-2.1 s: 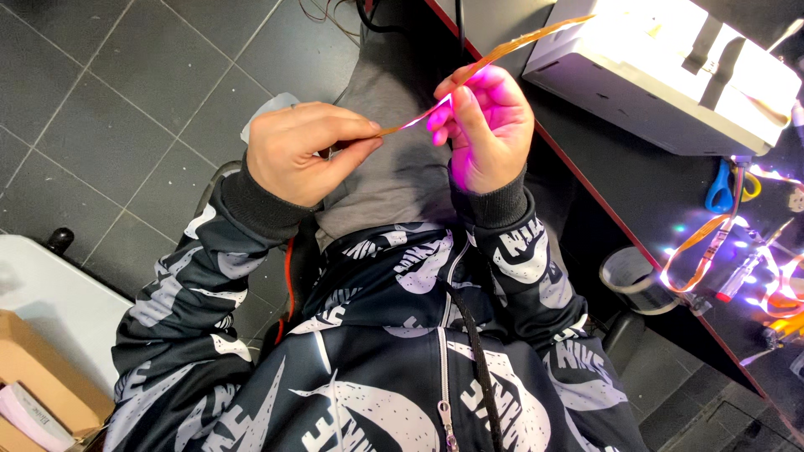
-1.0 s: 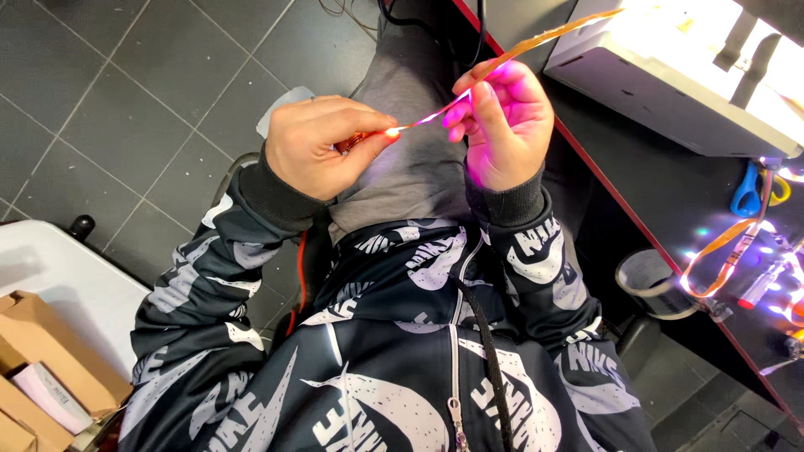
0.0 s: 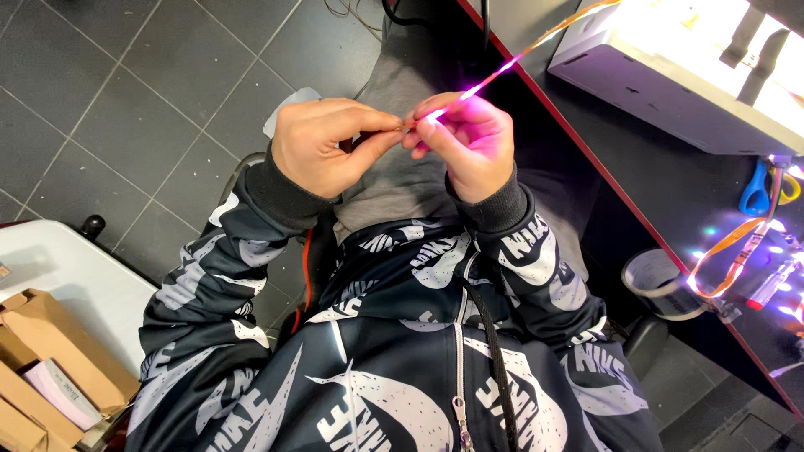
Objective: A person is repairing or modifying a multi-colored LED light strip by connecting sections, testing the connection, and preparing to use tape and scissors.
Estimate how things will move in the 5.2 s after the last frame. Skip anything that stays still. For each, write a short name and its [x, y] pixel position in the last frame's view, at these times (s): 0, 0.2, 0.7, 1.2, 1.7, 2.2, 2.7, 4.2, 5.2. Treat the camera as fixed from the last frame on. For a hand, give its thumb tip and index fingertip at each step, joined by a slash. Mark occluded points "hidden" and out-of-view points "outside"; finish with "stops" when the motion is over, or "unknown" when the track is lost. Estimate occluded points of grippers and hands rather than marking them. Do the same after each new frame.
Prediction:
multi-colored LED light strip: [471, 92] [455, 98] [451, 103] [448, 106] [442, 109] [442, 81] [469, 88] [484, 108] [458, 28]
left hand: [394, 125]/[402, 126] [399, 132]/[403, 117] [391, 132]/[396, 127] [388, 147]/[394, 133] [380, 116]/[395, 131] [372, 118]/[380, 113] [370, 115]/[385, 76] [388, 129]/[374, 155] [354, 56]/[369, 64]
right hand: [417, 122]/[419, 114] [435, 109]/[435, 104] [443, 104]/[444, 100] [452, 98]/[450, 102] [453, 98]/[452, 100] [438, 108]/[434, 89] [422, 117]/[441, 78] [535, 55]/[520, 109] outside/[501, 54]

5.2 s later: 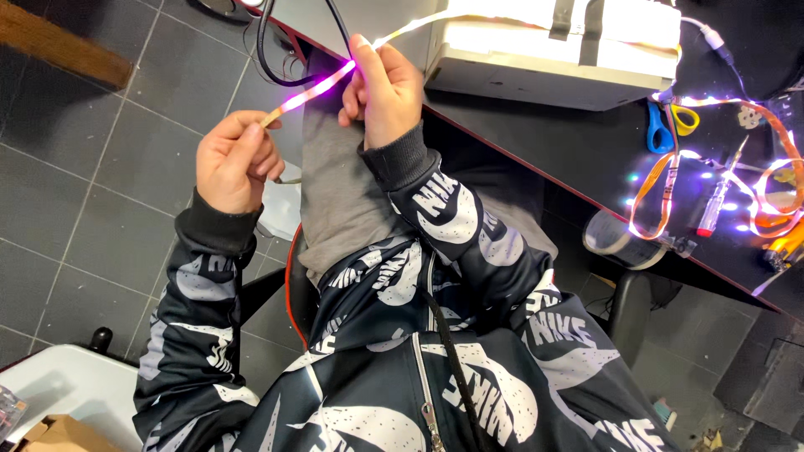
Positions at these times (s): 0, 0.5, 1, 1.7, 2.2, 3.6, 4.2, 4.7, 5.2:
multi-colored LED light strip: [333, 79] [361, 95] [376, 101] [343, 129] [355, 127] [346, 129] [389, 185] [409, 157] [484, 198]
left hand: [259, 125]/[276, 128] [306, 153]/[322, 127] [321, 163]/[318, 161] [130, 165]/[133, 188] [58, 210]/[62, 239] [158, 177]/[174, 168] [356, 224]/[367, 164] [430, 214]/[471, 204] [498, 270]/[519, 239]
right hand: [356, 39]/[371, 89] [346, 123]/[360, 133] [322, 142]/[322, 146] [379, 109]/[374, 115] [389, 106]/[385, 110] [343, 173]/[340, 167] [416, 246]/[405, 246] [442, 245]/[434, 247] [592, 259]/[587, 253]

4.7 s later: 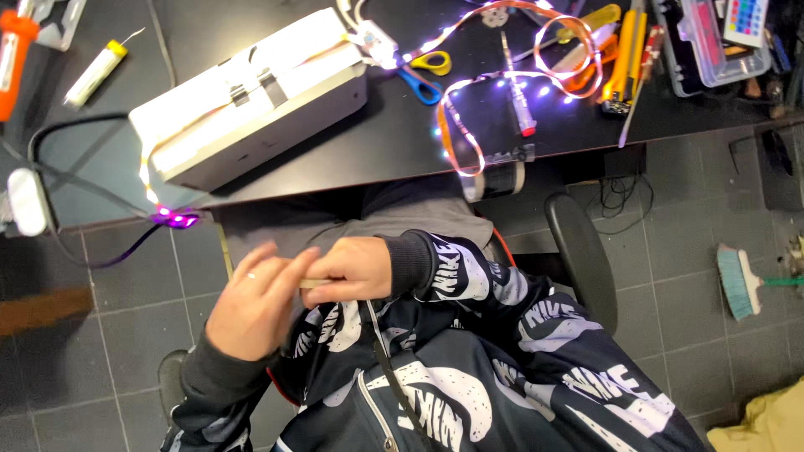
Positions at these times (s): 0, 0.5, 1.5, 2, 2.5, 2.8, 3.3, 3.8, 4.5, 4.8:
multi-colored LED light strip: [229, 257] [312, 244] [404, 44] [410, 57] [417, 56] [422, 42] [436, 14] [434, 35] [428, 44] [422, 57]
left hand: [291, 281]/[313, 252] [385, 281]/[388, 244] [428, 110]/[437, 103] [419, 108]/[421, 107] [413, 103]/[418, 110] [414, 116]/[420, 123] [422, 124]/[434, 113] [418, 121]/[430, 110] [415, 127]/[425, 118] [418, 127]/[426, 116]
right hand: [309, 301]/[308, 305] [423, 233]/[418, 231] [446, 71]/[444, 60] [401, 83]/[408, 74] [409, 89]/[405, 78] [442, 51]/[439, 42] outside [684, 14]/[681, 21] [678, 22]/[684, 22] [664, 46]/[662, 54]

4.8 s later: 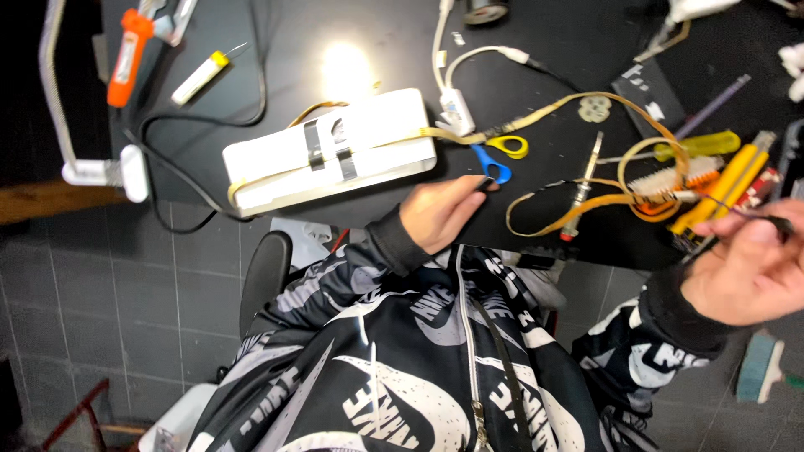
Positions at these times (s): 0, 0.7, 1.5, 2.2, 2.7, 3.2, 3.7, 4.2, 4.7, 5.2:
multi-colored LED light strip: [509, 126] [504, 131] [512, 129] [504, 127] [510, 124] [521, 122] [523, 121] [524, 124] [522, 128] [537, 126]
left hand: [479, 198]/[492, 184] [479, 200]/[492, 188] [483, 200]/[494, 191] [494, 203]/[483, 195] [498, 210]/[495, 188] [488, 214]/[488, 185] [479, 217]/[483, 181] stops
right hand: [766, 221]/[765, 217] [772, 207]/[754, 186] [787, 137]/outside outside outside [792, 142]/outside [783, 158]/[782, 148] [795, 159]/[782, 149] [783, 155]/[791, 140] outside

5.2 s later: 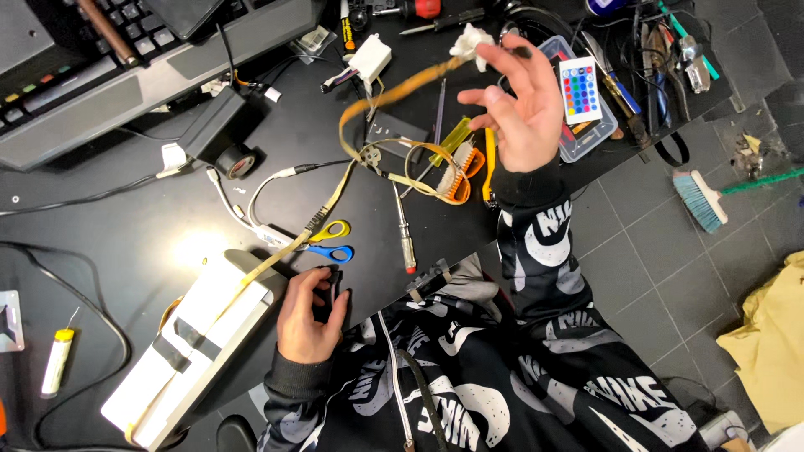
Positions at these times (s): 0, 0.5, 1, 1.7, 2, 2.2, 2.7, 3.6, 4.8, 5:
multi-colored LED light strip: [323, 215] [325, 214] [327, 213] [315, 352] stops
left hand: [344, 294]/[328, 272] [345, 294]/[329, 272] [345, 292]/[329, 273] [341, 291]/[328, 274] [344, 294]/[328, 274] [337, 312]/[324, 289] [166, 406]/[143, 407] [172, 403]/[159, 401] [427, 290]/[397, 266] [429, 290]/[407, 267]
right hand: [489, 89]/[505, 43] [478, 94]/[477, 67] [485, 126]/[480, 108] [462, 180]/[465, 176] [399, 234]/[399, 232] [362, 274]/[360, 273] [305, 340]/[301, 340] [275, 344]/[276, 347] [445, 277]/[442, 273] [444, 280]/[446, 292]

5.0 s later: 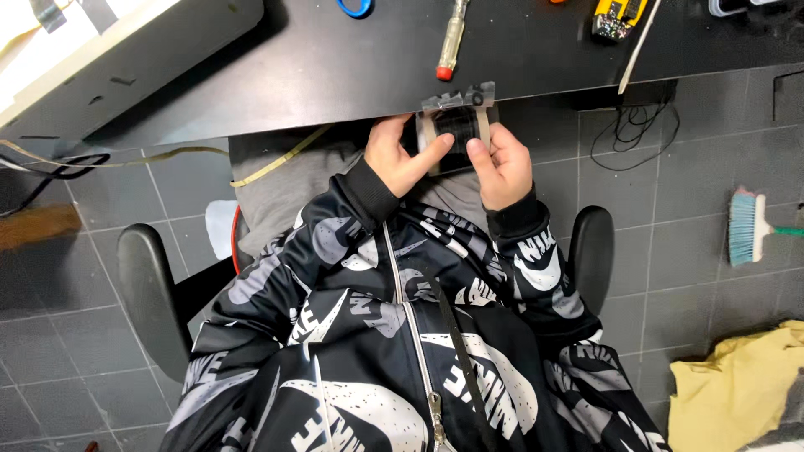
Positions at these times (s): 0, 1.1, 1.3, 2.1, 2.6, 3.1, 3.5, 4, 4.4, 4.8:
roll of dark tape: [454, 133] [460, 151] [461, 153] [460, 155] [460, 166] [460, 166] [457, 169] [458, 171] [461, 174] [466, 179]
blue and yellow scissors: [354, 6] [354, 6] [354, 6] [354, 6] [354, 6] [354, 6] [354, 6] outside outside [578, 154]
left hand: [452, 140]/[436, 99] [455, 137]/[453, 116] [458, 140]/[454, 116] [468, 178]/[454, 122] [459, 168]/[454, 127] [464, 185]/[458, 133] [460, 179]/[456, 133] [461, 183]/[458, 139] [462, 186]/[457, 142] [465, 188]/[462, 146]
right hand: [476, 135]/[470, 154] [482, 145]/[484, 180] [484, 146]/[485, 182] [487, 145]/[483, 183] [484, 155]/[484, 189] [562, 60]/[563, 57] outside outside [746, 86]/[781, 61] [608, 171]/[577, 144]

